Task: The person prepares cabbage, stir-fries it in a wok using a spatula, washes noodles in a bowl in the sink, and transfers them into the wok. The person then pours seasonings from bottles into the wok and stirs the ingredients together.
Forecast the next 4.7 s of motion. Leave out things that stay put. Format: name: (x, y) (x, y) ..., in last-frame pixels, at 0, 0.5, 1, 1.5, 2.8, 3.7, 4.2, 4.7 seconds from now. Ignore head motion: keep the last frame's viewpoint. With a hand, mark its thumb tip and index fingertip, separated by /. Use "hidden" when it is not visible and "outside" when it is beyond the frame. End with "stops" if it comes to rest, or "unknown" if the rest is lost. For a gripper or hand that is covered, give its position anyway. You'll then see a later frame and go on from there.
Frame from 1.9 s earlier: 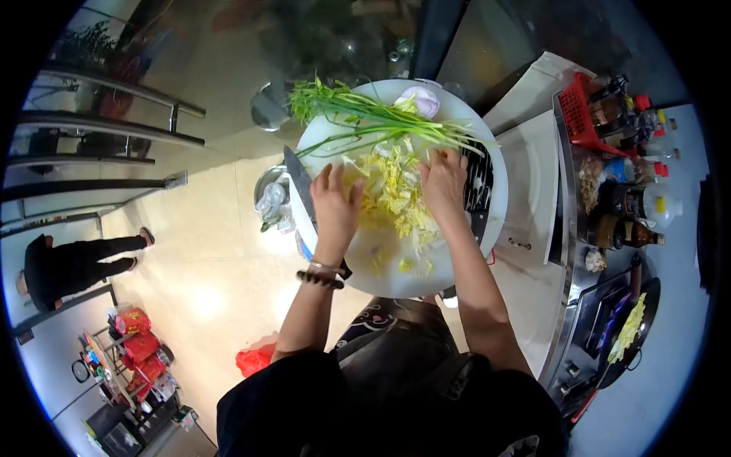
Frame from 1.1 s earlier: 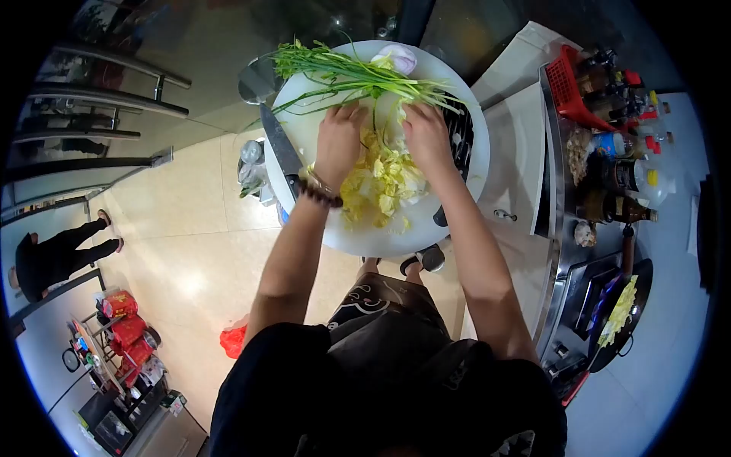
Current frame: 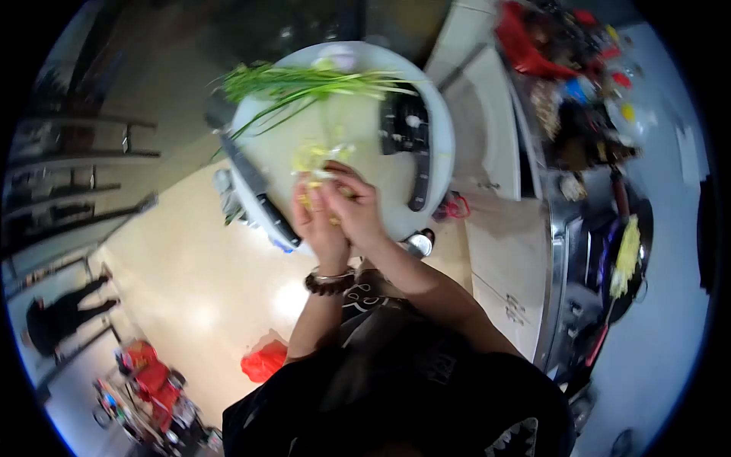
metal spatula with red handle: (601, 335) (601, 335) (601, 335) (601, 335) (601, 335) (601, 335) (651, 331) (645, 300)
pile of chopped cabbage: (322, 181) (643, 205) (646, 285) hidden hidden hidden hidden hidden
small bunch of cabbage scraps: hidden hidden hidden (333, 172) (363, 176) hidden hidden hidden
left hand: (313, 193)/(305, 175) (661, 275)/(667, 237) (659, 295)/(664, 289) (366, 245)/(323, 225) (334, 201)/(336, 172) (377, 174)/(374, 169) (652, 301)/(661, 302) (595, 241)/(600, 235)
right hand: (323, 185)/(319, 175) (667, 282)/(676, 268) (676, 307)/(677, 296) (353, 179)/(359, 152) (355, 185)/(351, 185) (617, 316)/(634, 312) (651, 348)/(650, 355) (637, 330)/(643, 318)

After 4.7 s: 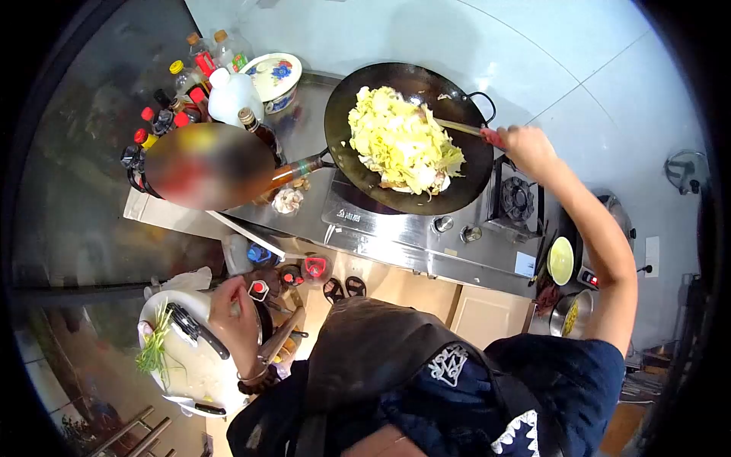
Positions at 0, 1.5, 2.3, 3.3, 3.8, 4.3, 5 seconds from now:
metal spatula with red handle: (466, 129) (461, 136) (437, 142) (482, 127) (513, 166) (475, 174) (453, 157)
left hand: (243, 290)/(240, 282) (251, 200)/(237, 177) (251, 201)/(240, 182) stops
right hand: (514, 150)/(503, 131) (488, 142)/(504, 132) (487, 181)/(486, 168) (517, 137)/(530, 142) (558, 163)/(573, 168) (513, 168)/(544, 175) (483, 191)/(486, 192)

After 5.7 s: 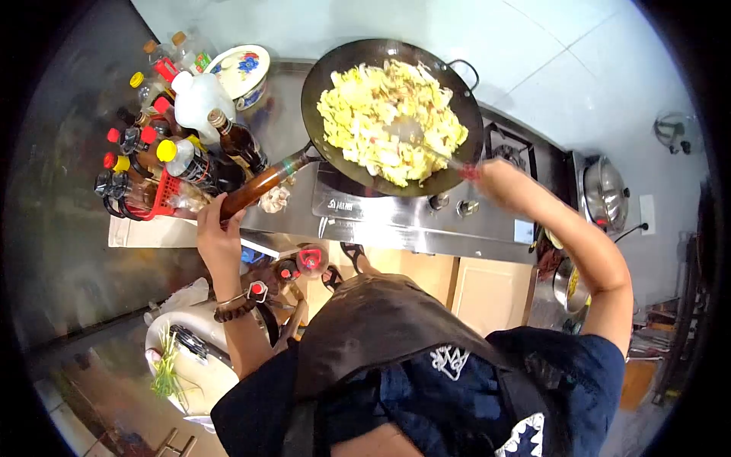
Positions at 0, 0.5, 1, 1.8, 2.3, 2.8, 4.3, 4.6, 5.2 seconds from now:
metal spatula with red handle: (439, 154) (494, 132) (450, 74) (427, 159) (483, 133) (453, 88) (433, 102) (479, 105) (449, 143)
right hand: (477, 182)/(478, 182) (521, 117)/(534, 103) (499, 81)/(502, 81) (483, 195)/(476, 170) (510, 121)/(532, 114) (496, 91)/(505, 88) (480, 99)/(487, 94) (522, 104)/(530, 101) (521, 198)/(506, 160)

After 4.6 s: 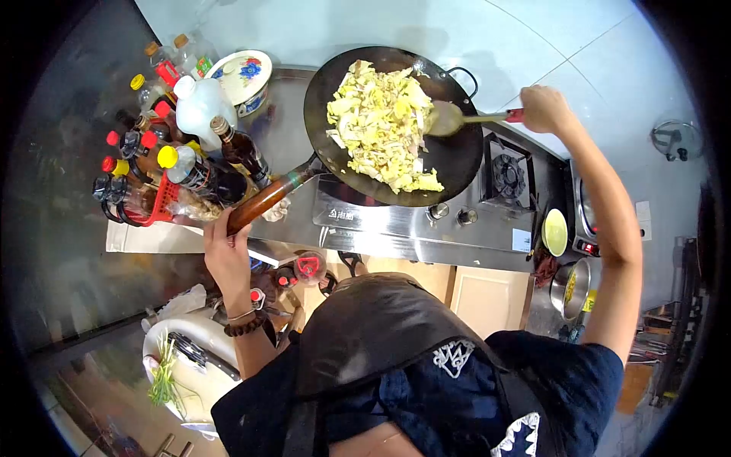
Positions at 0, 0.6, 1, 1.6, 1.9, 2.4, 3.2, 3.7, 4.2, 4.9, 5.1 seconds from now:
metal spatula with red handle: (482, 118) (454, 157) (447, 126) (445, 174) (479, 159) (422, 152) (448, 132) (451, 163) (421, 180) (440, 99) (440, 149)
right hand: (523, 117)/(532, 114) (523, 211)/(509, 174) (497, 168)/(488, 142) (495, 226)/(483, 197) (535, 210)/(517, 173) (468, 185)/(464, 170) (504, 166)/(496, 143) (505, 199)/(502, 179) (478, 215)/(468, 194) (485, 115)/(486, 109) (506, 201)/(498, 172)

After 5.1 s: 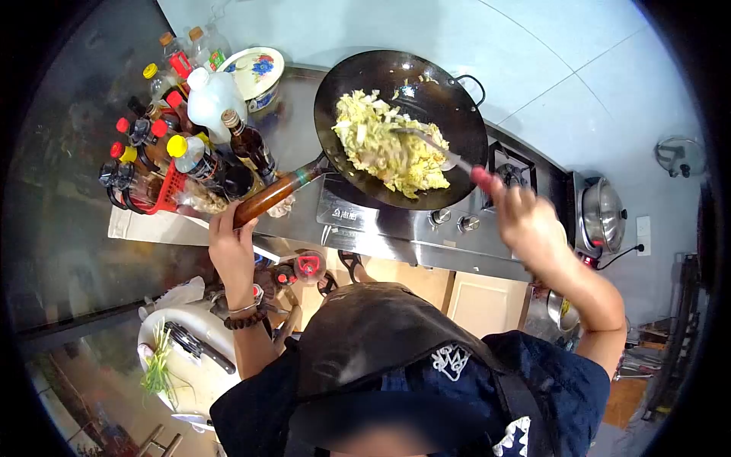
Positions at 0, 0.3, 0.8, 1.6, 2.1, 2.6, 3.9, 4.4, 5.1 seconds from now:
metal spatula with red handle: (445, 153) (445, 138) (441, 163) (503, 127) (457, 124) (462, 129) (452, 179) (426, 165) (498, 153)
left hand: (252, 218)/(236, 203) (250, 219)/(235, 203) (251, 217)/(236, 201) (455, 427)/(476, 425) outside (323, 293)/(323, 287) (313, 298)/(314, 290) (318, 298)/(320, 290) (237, 232)/(222, 209)
right hand: (507, 208)/(501, 178) (488, 175)/(486, 160) (476, 202)/(487, 192) (528, 120)/(550, 118) (530, 137)/(521, 119) (495, 123)/(525, 123) (480, 208)/(485, 209) (449, 183)/(456, 187) (528, 151)/(547, 135)

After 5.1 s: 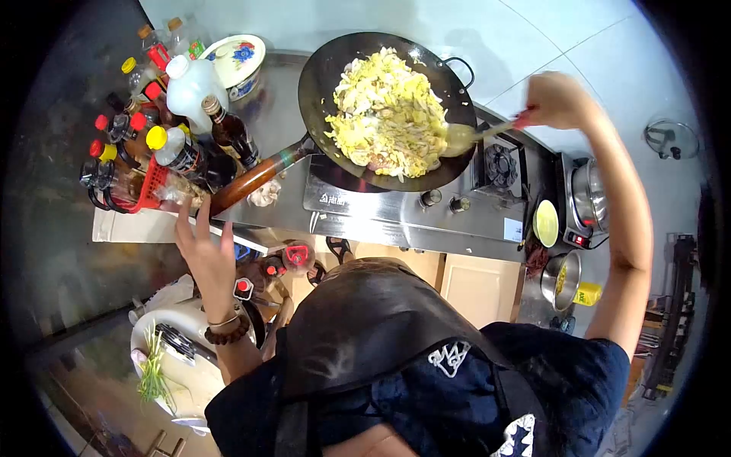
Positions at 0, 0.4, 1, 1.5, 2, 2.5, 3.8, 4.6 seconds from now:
metal spatula with red handle: (491, 130) (477, 93) (482, 147) (426, 147) (434, 93) (432, 143) (490, 103) (439, 125)
right hand: (522, 128)/(540, 112) (519, 100)/(521, 100) (527, 129)/(539, 130) (473, 148)/(490, 157) (477, 115)/(482, 121) (463, 175)/(468, 169) (521, 105)/(531, 99) (477, 174)/(475, 154)

